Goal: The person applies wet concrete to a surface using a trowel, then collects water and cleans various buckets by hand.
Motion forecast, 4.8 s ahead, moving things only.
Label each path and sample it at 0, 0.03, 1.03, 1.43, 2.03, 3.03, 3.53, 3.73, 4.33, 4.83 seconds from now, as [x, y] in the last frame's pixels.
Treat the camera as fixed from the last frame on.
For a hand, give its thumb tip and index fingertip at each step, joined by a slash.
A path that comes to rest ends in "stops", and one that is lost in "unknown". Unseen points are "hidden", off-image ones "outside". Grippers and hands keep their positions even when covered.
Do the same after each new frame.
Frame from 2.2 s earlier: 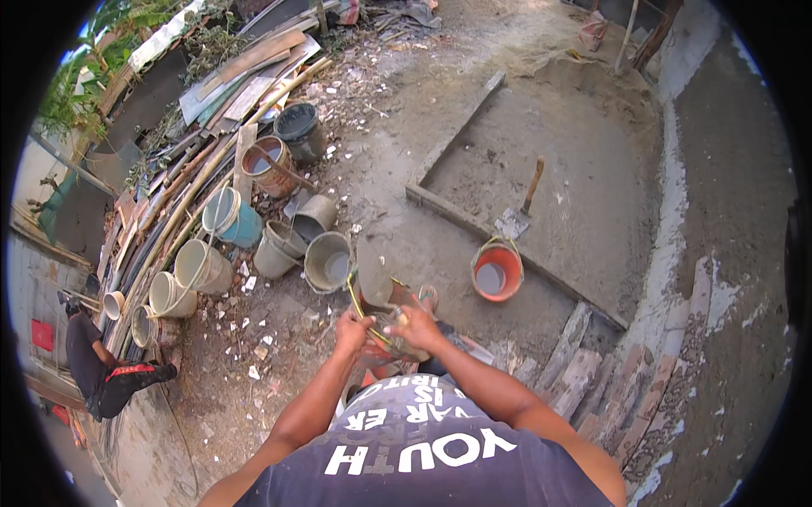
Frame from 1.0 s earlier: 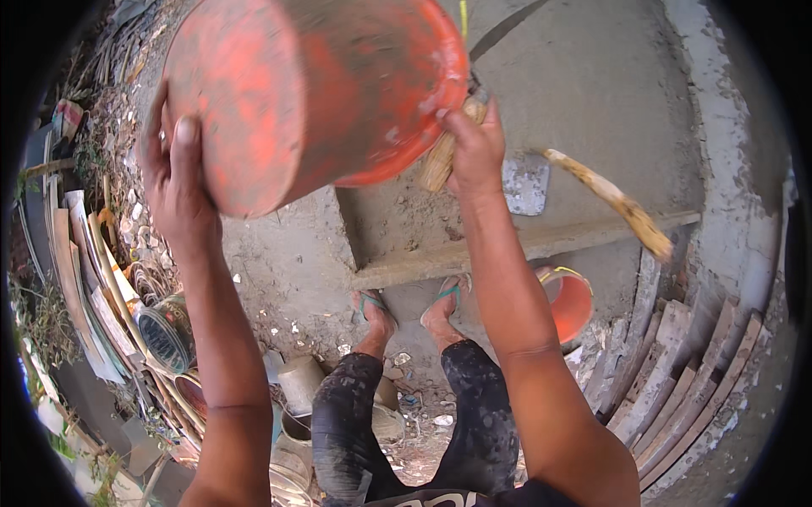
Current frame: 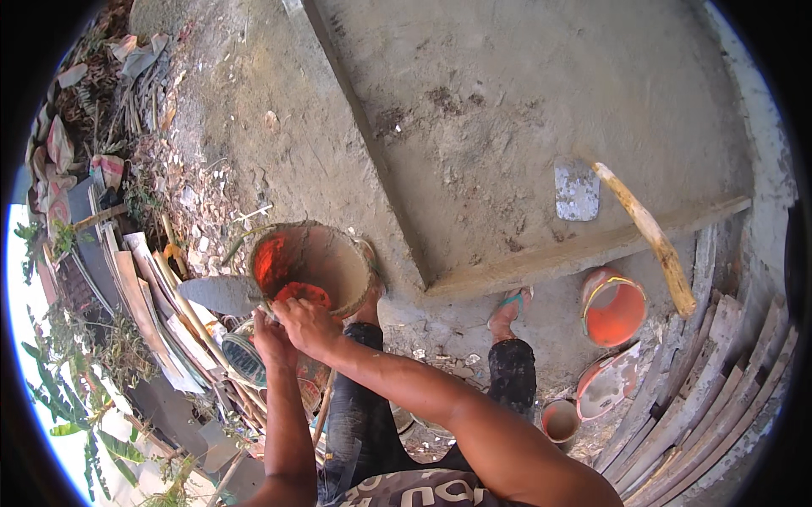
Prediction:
cement-stained orange bucket with yellow handle: [311, 270] [305, 274] [287, 181] stops
wooden-handled steel trowel: [239, 298] [235, 301] [570, 97] [522, 174] [434, 170] [420, 152] [416, 139] [430, 153] [419, 85] [563, 105]
left hand: [258, 307]/[276, 303] [257, 305]/[272, 302] [332, 222]/[335, 225] [427, 324]/[434, 310] [421, 317]/[429, 299] [431, 301]/[436, 285] [429, 295]/[431, 278] [431, 294]/[434, 277] [423, 287]/[425, 272] [421, 291]/[423, 274]
right hand: [285, 319]/[284, 307] [284, 322]/[282, 309] [562, 113]/[573, 114] [515, 176]/[506, 183] [447, 189]/[458, 186] [431, 152]/[445, 154] [433, 145]/[440, 143] [434, 176]/[448, 176] [427, 97]/[436, 103] [558, 109]/[561, 122]

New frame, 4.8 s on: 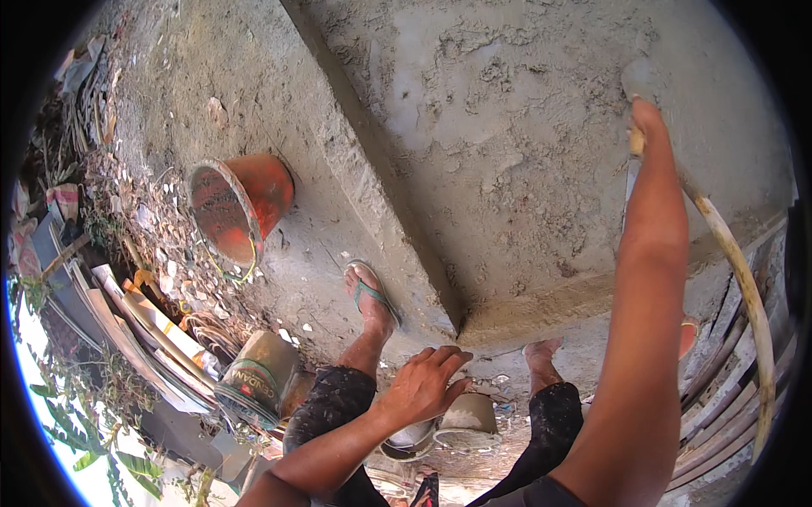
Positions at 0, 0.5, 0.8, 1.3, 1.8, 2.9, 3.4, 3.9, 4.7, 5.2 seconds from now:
wooden-handled steel trowel: [638, 86] [529, 164] [558, 104] [429, 81] [595, 217] [535, 197] [567, 210] [603, 240] [583, 225] [566, 254]
left hand: [465, 385]/[467, 359] [486, 384]/[489, 361] [491, 382]/[492, 356] [486, 379]/[487, 355] [483, 391]/[488, 368] [481, 404]/[487, 379] [477, 402]/[481, 378] [490, 398]/[492, 373] stops
right hand: [633, 91]/[632, 107] [554, 191]/[566, 188] [590, 136]/[593, 133] [444, 111]/[446, 123] [582, 224]/[568, 233] [560, 213]/[571, 216] [591, 213]/[603, 216] [621, 234]/[631, 229] [603, 224]/[616, 221] [586, 253]/[599, 252]

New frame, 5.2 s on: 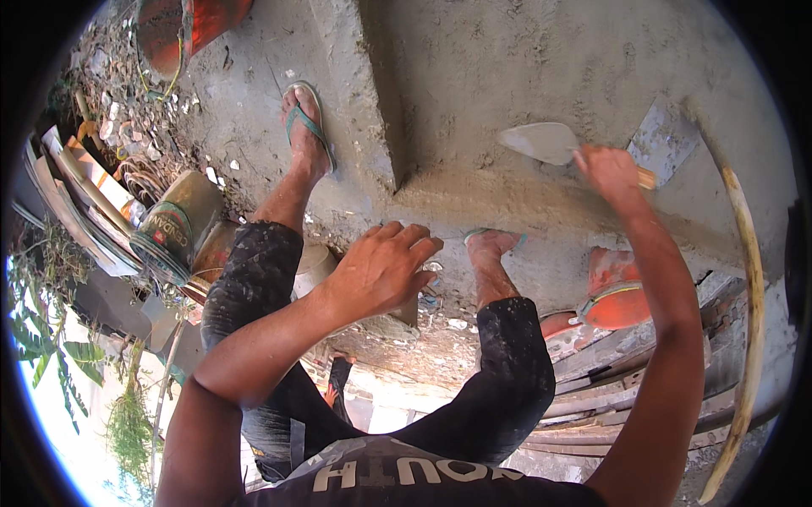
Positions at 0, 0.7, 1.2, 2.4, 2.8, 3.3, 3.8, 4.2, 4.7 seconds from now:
wooden-handled steel trowel: [553, 146] [621, 169] [511, 163] [692, 85] [522, 199] hidden [692, 96] hidden hidden
left hand: [428, 275]/[437, 243] [429, 289]/[438, 257] [418, 297]/[429, 268] [426, 244]/[437, 214] [373, 361]/[393, 302] unknown
right hand: [578, 155]/[591, 162] [637, 186]/[649, 191] [542, 172]/[547, 167] [675, 84]/[667, 99] [507, 230]/[514, 237] unknown

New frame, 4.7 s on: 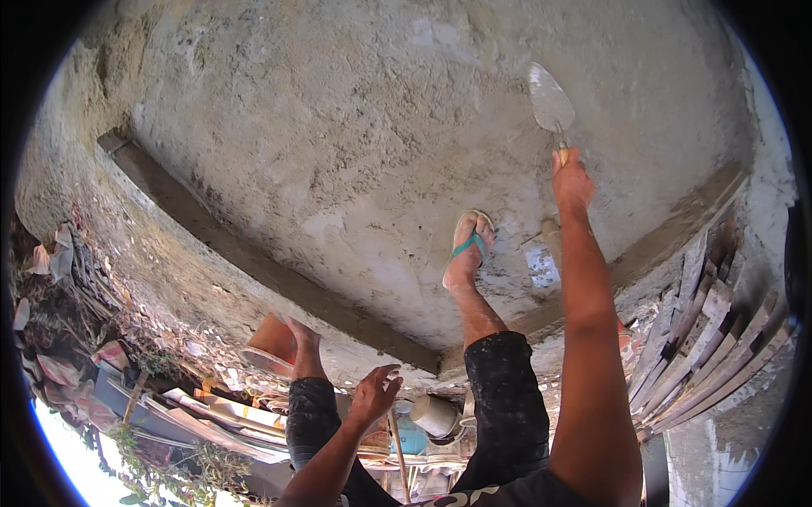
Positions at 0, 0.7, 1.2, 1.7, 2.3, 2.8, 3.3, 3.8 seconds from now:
cement-stained orange bucket with yellow handle: [270, 346] [270, 346] [270, 346] [248, 395] [293, 461] [366, 492] [361, 479] [312, 469]
wooden-handled steel trowel: [553, 110] [392, 44] [508, 234] [210, 421] [282, 455] [370, 472] [358, 465] [311, 456]
left hand: [399, 380]/[397, 367] [357, 365]/[353, 350] [306, 356]/[321, 360] [277, 406]/[287, 407] [308, 466]/[322, 463] [364, 476]/[375, 474] [367, 473]/[375, 470] [321, 462]/[330, 462]
right hand: [556, 154]/[571, 158] [410, 77]/[433, 80] [505, 229]/[518, 234] [216, 446]/[207, 429] [108, 393]/[105, 383] [169, 428]/[165, 418] [185, 449]/[180, 439] [151, 420]/[146, 411]

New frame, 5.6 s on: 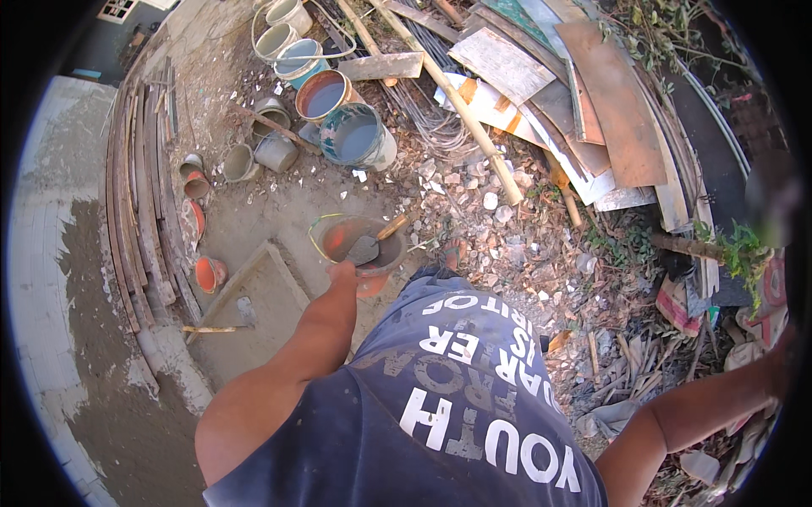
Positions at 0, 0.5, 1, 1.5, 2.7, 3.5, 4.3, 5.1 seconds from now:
cement-stained orange bucket with yellow handle: [362, 251] [364, 319] [384, 303] [334, 344] [279, 254] [301, 195] [296, 182] [295, 170]
wooden-handled steel trowel: [372, 243] [372, 302] [392, 288] [340, 325] [291, 245] [299, 184] [301, 177] [308, 169]
small translucent plastic scoop: hidden hidden hidden hidden hidden [473, 69] [395, 113] [360, 143]
left hand: [347, 261]/[336, 266] [351, 321]/[347, 322] [364, 310]/[362, 304] [338, 354]/[331, 348] [299, 280]/[293, 280] [281, 238]/[283, 240] [312, 210]/[312, 213] [297, 199]/[304, 202]

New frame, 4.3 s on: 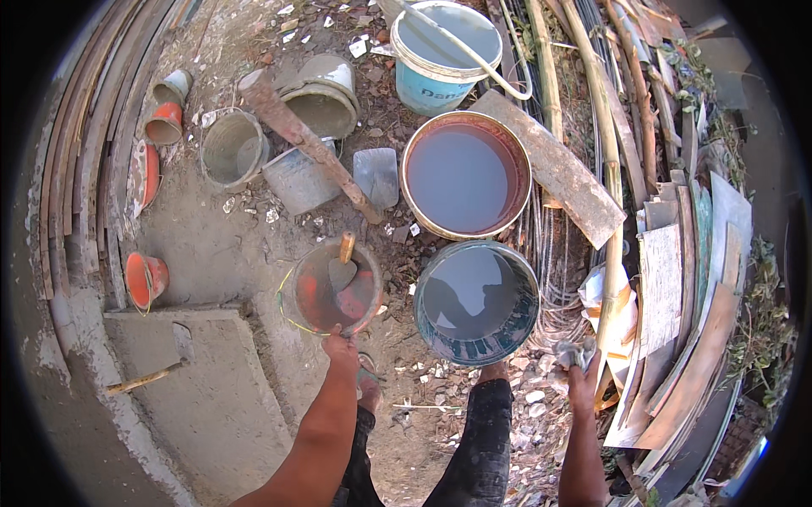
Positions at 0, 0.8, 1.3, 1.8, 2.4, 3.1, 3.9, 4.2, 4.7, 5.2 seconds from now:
cement-stained orange bucket with yellow handle: [336, 286] [345, 263] stops
wooden-handled steel trowel: [343, 266] [369, 284] [369, 284] [369, 284] [369, 284] [369, 284] hidden hidden hidden hidden
small translucent plastic scoop: [574, 359] [471, 293] [366, 326] [477, 300] [434, 332] [492, 304] [122, 260] [158, 320] [162, 323] [92, 247]
small cement-coated orange bucket: [164, 124] [164, 124] [164, 124] [164, 124] [164, 124] [164, 124] [164, 124] [164, 124] [166, 125] [130, 185]
left hand: [338, 324]/[334, 322] [326, 316]/[333, 319] [343, 295]/[340, 287] [350, 322]/[348, 320] [356, 322]/[359, 324] [264, 428]/[259, 421] [115, 256]/[122, 246] [153, 313]/[155, 317] [164, 313]/[166, 322] [95, 225]/[102, 226]
right hand: [574, 367]/[588, 340] [479, 285]/[471, 281] [369, 332]/[373, 316] [483, 291]/[477, 281] [425, 333]/[437, 317] [486, 305]/[494, 299] [103, 255]/[104, 233] [162, 180]/[166, 167] [166, 121]/[168, 113] [132, 149]/[132, 147]

